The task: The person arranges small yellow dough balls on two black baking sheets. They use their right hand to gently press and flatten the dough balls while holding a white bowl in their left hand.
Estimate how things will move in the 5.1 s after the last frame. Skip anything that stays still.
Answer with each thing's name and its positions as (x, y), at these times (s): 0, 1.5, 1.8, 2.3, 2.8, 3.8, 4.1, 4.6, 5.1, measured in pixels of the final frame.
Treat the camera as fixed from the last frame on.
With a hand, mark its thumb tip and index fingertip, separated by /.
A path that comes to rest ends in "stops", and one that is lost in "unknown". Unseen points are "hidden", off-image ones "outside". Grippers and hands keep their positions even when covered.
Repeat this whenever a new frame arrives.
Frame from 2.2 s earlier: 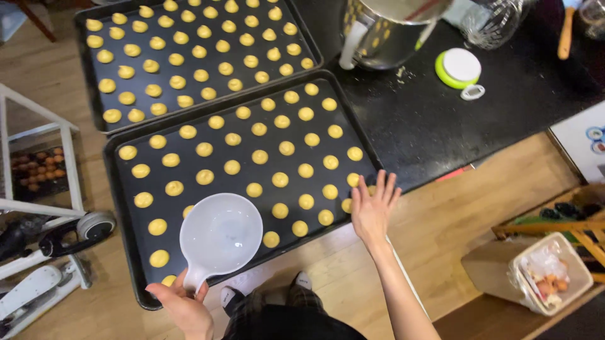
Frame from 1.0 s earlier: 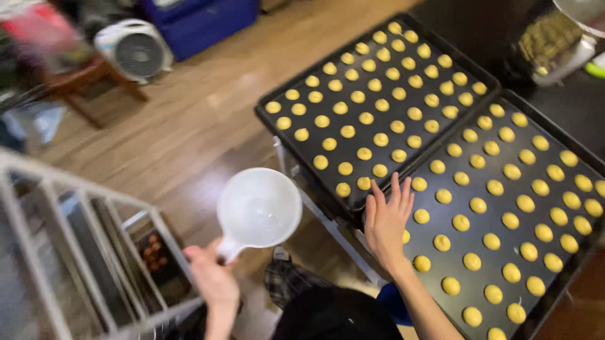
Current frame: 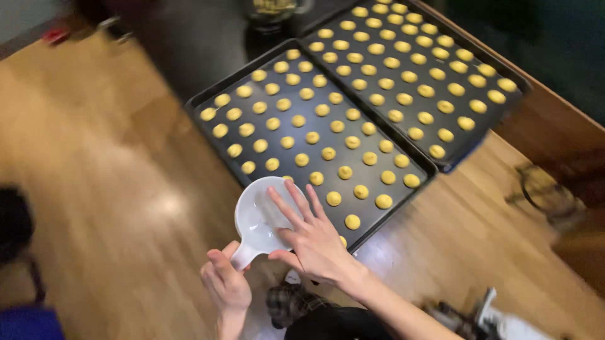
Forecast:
white plastic bowl with handle: (268, 216) (246, 51) (245, 45) (247, 46) (241, 42) (248, 56) (239, 57) (230, 52) (224, 42)
left hand: (213, 253)/(247, 272) (194, 23)/(223, 66) (193, 21)/(213, 63) (195, 21)/(211, 64) (190, 18)/(206, 60) (201, 34)/(217, 74) (187, 39)/(215, 73) (178, 34)/(211, 66) (175, 28)/(195, 62)
right hand: (266, 260)/(284, 239) (375, 149)/(397, 153) (378, 156)/(399, 160) (341, 141)/(357, 139) (337, 114)/(355, 104) (222, 36)/(242, 55) (300, 62)/(308, 59) (302, 69)/(315, 61) (287, 58)/(300, 45)

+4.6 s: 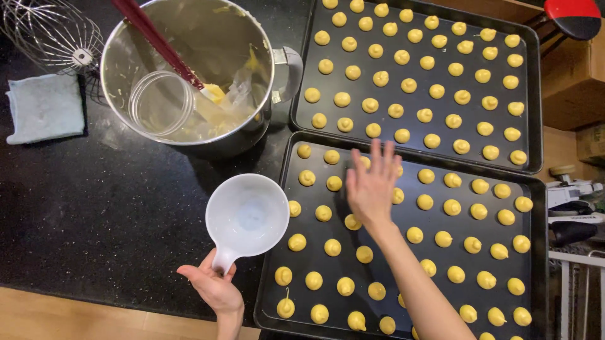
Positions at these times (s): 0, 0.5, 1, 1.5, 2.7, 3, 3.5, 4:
white plastic bowl with handle: (247, 216) (236, 215) (231, 220) (235, 229) (263, 267) (275, 270) (354, 277) (378, 258)
left hand: (182, 271)/(230, 246) (172, 269)/(223, 271) (166, 279)/(222, 268) (172, 290)/(227, 277) outside/(256, 331) outside/(268, 314) outside/(337, 334) (322, 309)/(353, 290)
right hand: (350, 170)/(354, 148) (318, 166)/(320, 139) (328, 165)/(327, 141) (306, 198)/(314, 179) (361, 215)/(370, 190) (397, 217)/(403, 193) (479, 294)/(438, 248) (498, 257)/(481, 225)

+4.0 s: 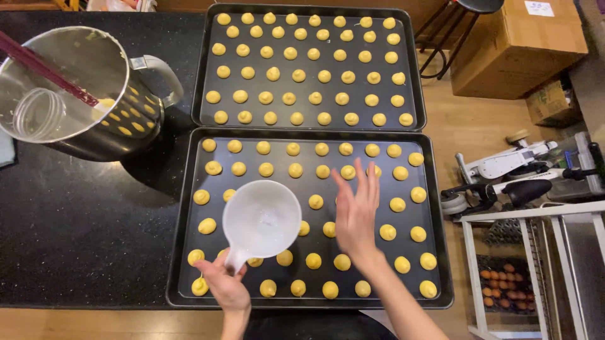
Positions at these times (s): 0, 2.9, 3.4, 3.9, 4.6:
white plastic bowl with handle: (262, 220) hidden (242, 180) (244, 203) (213, 210)
right hand: (343, 193)/(332, 171) (475, 208)/(473, 192) (410, 210)/(421, 194) (393, 220)/(402, 204) (374, 211)/(377, 198)

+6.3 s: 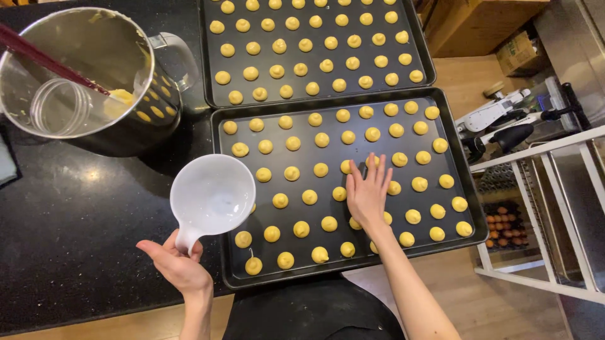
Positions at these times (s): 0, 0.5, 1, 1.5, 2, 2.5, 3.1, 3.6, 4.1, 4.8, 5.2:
white plastic bowl with handle: (213, 195) (202, 201) (174, 210) (151, 214) (147, 221) (154, 233) (177, 250) (170, 248) (176, 241) (182, 260) (216, 279)
left hand: (142, 246)/(196, 257) (125, 245)/(174, 258) (91, 250)/(139, 268) (71, 254)/(124, 271) (69, 261)/(120, 278) (73, 273)/(129, 287) (98, 284)/(148, 294) (93, 283)/(142, 298) (101, 274)/(147, 289) (103, 304)/(155, 316) (145, 315)/(173, 328)
right hand: (350, 177)/(350, 160) (321, 181)/(325, 160) (289, 188)/(293, 168) (260, 192)/(259, 172) (252, 210)/(247, 187) (242, 234)/(238, 210) (229, 271)/(220, 239) (240, 267)/(241, 242) (266, 248)/(272, 228) (244, 276)/(248, 255) (194, 333)/(216, 286)

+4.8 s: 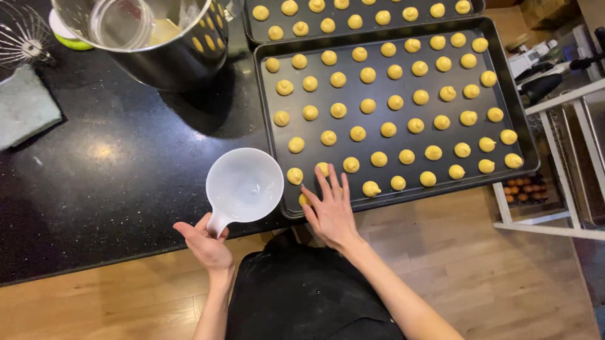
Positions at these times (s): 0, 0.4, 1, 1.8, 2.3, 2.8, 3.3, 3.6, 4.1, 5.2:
white plastic bowl with handle: (245, 186) (281, 202) (266, 194) (279, 178) (278, 170) (277, 165) (278, 160) (299, 160) (303, 145) (316, 141)
left hand: (179, 223)/(224, 238) (224, 230)/(244, 249) (198, 229)/(236, 244) (211, 200)/(237, 224) (209, 189)/(236, 213) (208, 183)/(235, 208) (208, 176)/(237, 202) (234, 163)/(249, 195) (235, 154)/(263, 182) (257, 158)/(285, 186)
right hand: (301, 205)/(302, 188) (277, 241)/(283, 208) (334, 215)/(338, 190) (363, 199)/(375, 182) (336, 189)/(352, 165) (364, 172)/(380, 154) (350, 141)/(364, 125) (305, 189)/(296, 158) (383, 141)/(391, 123) (441, 128)/(448, 115)

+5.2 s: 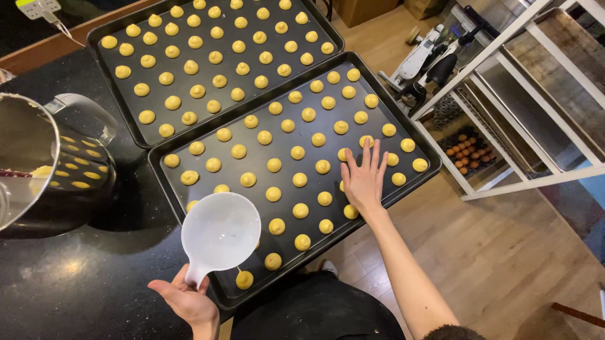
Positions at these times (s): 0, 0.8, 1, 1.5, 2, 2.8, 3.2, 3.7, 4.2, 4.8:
white plastic bowl with handle: (220, 232) (254, 222) (262, 225) (289, 224) (332, 217) (289, 239) (290, 241) (268, 255) (243, 254) (208, 266)
left hand: (153, 285)/(204, 288) (195, 277)/(229, 248) (207, 280)/(244, 256) (239, 275)/(276, 260) (274, 256)/(311, 252) (244, 304)/(281, 296) (244, 306)/(282, 286) (221, 333)/(262, 294) (185, 330)/(234, 313) outside/(194, 336)
right hand: (343, 165)/(346, 149) (383, 145)/(389, 128) (384, 143)/(392, 127) (410, 163)/(390, 139) (443, 184)/(410, 166) (441, 171)/(433, 160) (430, 172)/(418, 174) (405, 170)/(399, 153) (402, 191)/(403, 171) (376, 202)/(378, 180)

